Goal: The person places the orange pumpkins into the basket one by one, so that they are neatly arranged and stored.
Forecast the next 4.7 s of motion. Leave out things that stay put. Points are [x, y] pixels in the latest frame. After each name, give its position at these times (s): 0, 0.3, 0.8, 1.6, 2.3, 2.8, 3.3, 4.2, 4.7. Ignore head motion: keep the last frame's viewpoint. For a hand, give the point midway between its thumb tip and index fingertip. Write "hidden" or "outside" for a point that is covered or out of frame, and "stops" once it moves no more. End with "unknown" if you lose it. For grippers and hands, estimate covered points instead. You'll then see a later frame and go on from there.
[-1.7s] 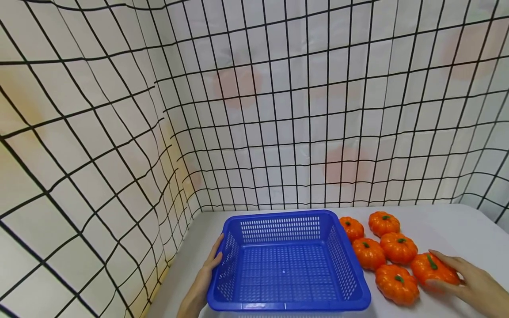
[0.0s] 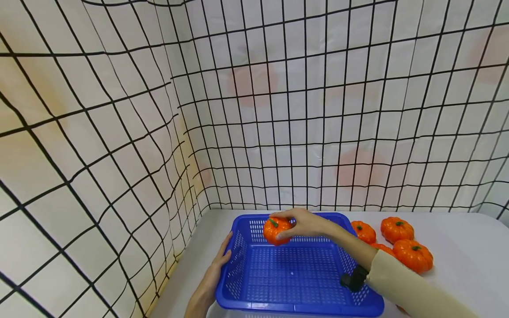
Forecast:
orange pumpkin: [277, 231] [264, 241] [260, 251] stops
orange pumpkin: [413, 255] [413, 255] [413, 255] [413, 255] [413, 255] [413, 255] [413, 255] [413, 255] [406, 224]
right hand: [278, 226] [265, 237] [261, 247] [274, 223] [354, 208] [399, 227] [426, 246] [415, 249] [408, 219]

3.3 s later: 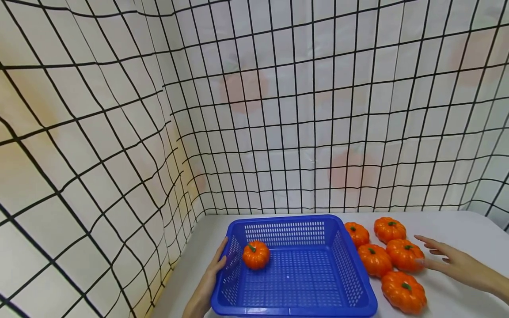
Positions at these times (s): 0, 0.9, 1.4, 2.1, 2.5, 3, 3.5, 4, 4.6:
orange pumpkin: [405, 255] [405, 254] [395, 223] [341, 203] [304, 204] [279, 222] [280, 242] [283, 253] [284, 255]
right hand: [418, 245] [407, 248] [399, 218] [346, 198] [308, 200] [282, 217] [281, 238] [285, 249] [287, 250]

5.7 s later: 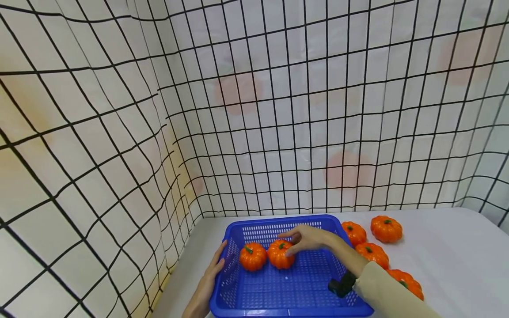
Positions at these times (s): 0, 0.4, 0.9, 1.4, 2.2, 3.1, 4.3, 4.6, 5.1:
orange pumpkin: [386, 229] [386, 229] [386, 229] [386, 229] [387, 228] [381, 222] [330, 223] [319, 232] [307, 243]
right hand: [285, 245] [288, 228] [333, 192] [381, 202] [388, 222] [380, 217] [330, 218] [318, 227] [304, 239]

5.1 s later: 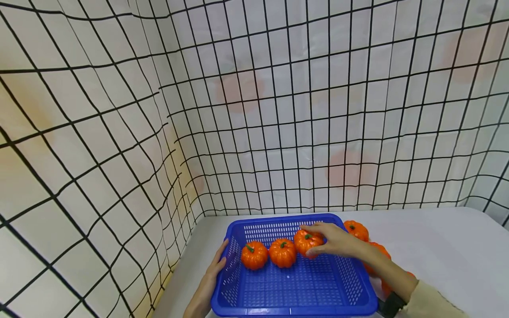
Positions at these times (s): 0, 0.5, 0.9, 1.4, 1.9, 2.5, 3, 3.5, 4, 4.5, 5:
orange pumpkin: [309, 242] [309, 252] stops
orange pumpkin: [400, 286] [400, 286] [400, 286] [400, 286] [400, 286] [400, 286] [400, 286] [404, 290] [404, 290] [400, 271] [368, 248]
right hand: [305, 238] [306, 249] [305, 248] [304, 242] [310, 229] [377, 242] [399, 271] [397, 277] [399, 278] [394, 260] [366, 239]

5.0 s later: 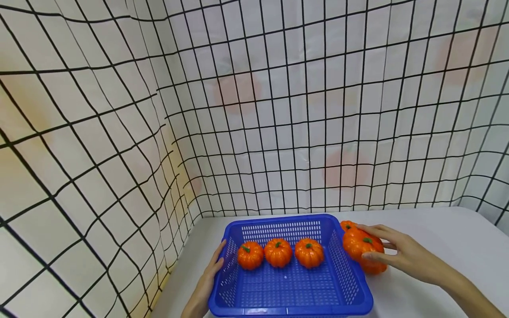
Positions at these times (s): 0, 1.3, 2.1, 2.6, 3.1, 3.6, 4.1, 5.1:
orange pumpkin: [363, 246] [273, 268] [254, 285] [253, 289] stops
right hand: [362, 238] [271, 262] [251, 279] [251, 284] [249, 282] [251, 269] [281, 259] [372, 245]

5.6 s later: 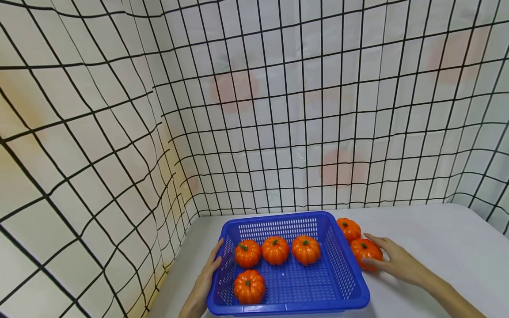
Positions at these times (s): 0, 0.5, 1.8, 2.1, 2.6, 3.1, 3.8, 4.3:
orange pumpkin: [367, 254] [366, 254] [357, 224] [334, 228] [300, 249] [283, 269] [284, 281] [282, 282]
right hand: [367, 246] [363, 246] [358, 217] [334, 221] [298, 242] [281, 263] [281, 276] [279, 276]

